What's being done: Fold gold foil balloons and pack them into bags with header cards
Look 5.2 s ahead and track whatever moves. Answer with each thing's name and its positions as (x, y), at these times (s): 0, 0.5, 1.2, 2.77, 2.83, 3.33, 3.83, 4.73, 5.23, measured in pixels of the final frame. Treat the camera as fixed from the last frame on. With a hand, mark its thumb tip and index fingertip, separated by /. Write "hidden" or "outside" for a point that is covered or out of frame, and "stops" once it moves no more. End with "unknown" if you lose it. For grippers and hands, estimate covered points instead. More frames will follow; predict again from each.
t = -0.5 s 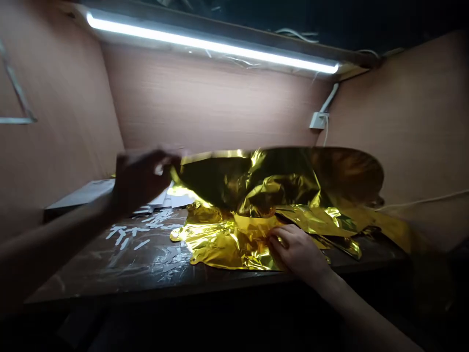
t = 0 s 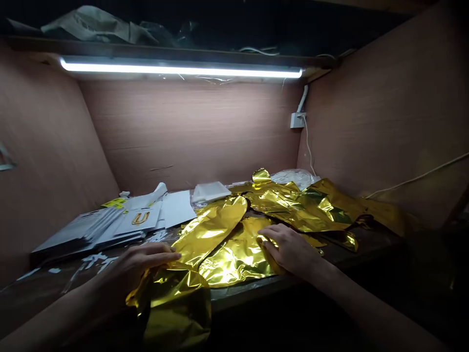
gold foil balloon: (192, 252) (210, 242) (201, 247) (228, 218) (226, 217) (214, 230) (216, 224) (221, 226) (218, 229)
left hand: (164, 277)/(182, 262) (186, 273)/(198, 273) (187, 251)/(196, 244) (184, 249)/(174, 257) (185, 246)/(168, 253) (193, 236)/(185, 236) (195, 241)/(196, 224) (222, 260)/(226, 237) (198, 265)/(207, 241)

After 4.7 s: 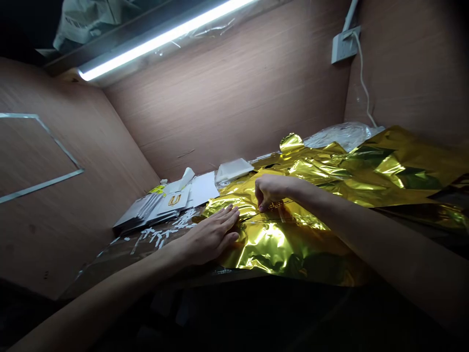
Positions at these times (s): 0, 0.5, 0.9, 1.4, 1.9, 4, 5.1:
gold foil balloon: (238, 203) (236, 206) (234, 204) (238, 199) (237, 193) (223, 203) (231, 202)
left hand: (238, 236)/(243, 214) (217, 240)/(226, 217) (196, 229)/(195, 202) (217, 219)/(230, 216) (222, 210)/(227, 209) (226, 224)/(228, 228) (224, 224)/(225, 230)
right hand: (259, 215)/(260, 207) (260, 213)/(261, 207) (260, 216)/(260, 206) (259, 215)/(260, 208) (242, 212)/(256, 222) (253, 189)/(237, 182) (255, 187)/(258, 186)

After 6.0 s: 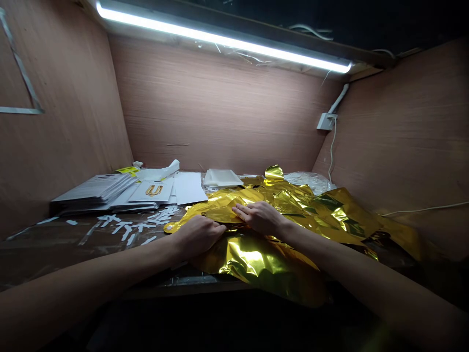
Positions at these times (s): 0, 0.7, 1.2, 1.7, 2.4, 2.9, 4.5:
gold foil balloon: (222, 208) (226, 208) (230, 212) (235, 210) (244, 217) (244, 220) (254, 221)
left hand: (218, 231)/(215, 239) (222, 229)/(218, 236) (215, 228)/(222, 226) (241, 204)/(233, 206) (250, 211)/(237, 214) (246, 210)/(239, 216) (243, 263)/(252, 228)
right hand: (245, 214)/(233, 208) (252, 216)/(245, 217) (240, 221)/(233, 215) (242, 223)/(233, 214) (248, 224)/(248, 215) (248, 222)/(247, 218) (243, 219)/(254, 215)

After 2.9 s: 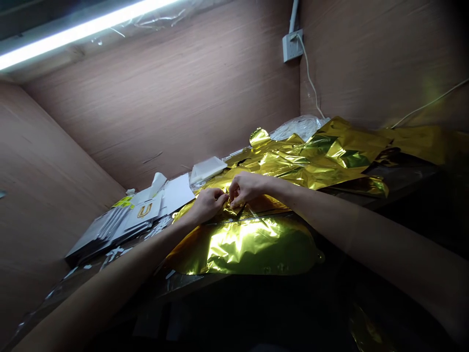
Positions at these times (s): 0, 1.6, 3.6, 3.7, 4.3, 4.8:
gold foil balloon: (229, 205) (235, 204) (219, 210) (222, 210) (221, 203) (219, 168)
left hand: (228, 195)/(226, 203) (228, 252)/(234, 212) (221, 218)/(226, 210) (223, 221)/(230, 210) (218, 224)/(220, 199) (229, 206)/(219, 185)
right hand: (233, 206)/(233, 203) (227, 206)/(238, 196) (231, 216)/(219, 219) (234, 212)/(223, 218) (234, 197)/(222, 203) (231, 168)/(222, 168)

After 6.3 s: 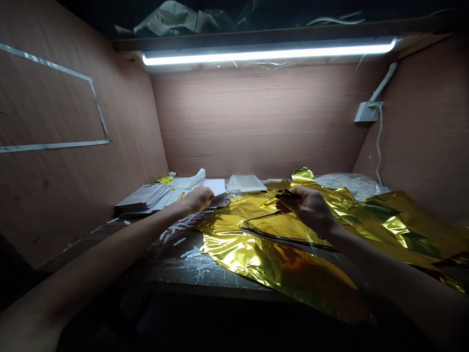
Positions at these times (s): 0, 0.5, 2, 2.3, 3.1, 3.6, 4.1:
gold foil balloon: (286, 198) (276, 219) (245, 231) (247, 235) (251, 238) hidden hidden
white printed header card: (216, 193) (242, 221) (230, 199) (231, 201) (238, 207) (253, 232) (249, 240)
left hand: (209, 201)/(210, 205) (255, 253)/(241, 255) (240, 233)/(245, 232) (240, 235)/(246, 234) (242, 237)/(246, 236) (239, 242)/(239, 250) (238, 223)/(230, 222)
right hand: (279, 198)/(283, 200) (274, 215)/(274, 216) unknown

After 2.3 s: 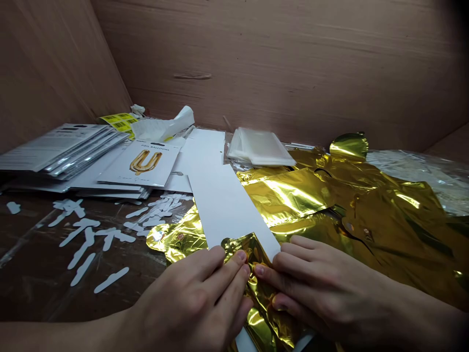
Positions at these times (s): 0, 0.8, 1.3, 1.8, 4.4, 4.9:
gold foil balloon: (260, 288) (270, 304) hidden hidden hidden hidden
white printed header card: (238, 230) (273, 297) hidden outside (436, 250) hidden
left hand: (247, 301)/(257, 284) (251, 303)/(256, 286) (244, 329)/(240, 327) (244, 262)/(226, 242) unknown
right hand: (273, 303)/(258, 283) (258, 219)/(256, 210) (271, 272)/(266, 246) (262, 273)/(241, 214) (331, 189)/(338, 207) (322, 231)/(328, 240)

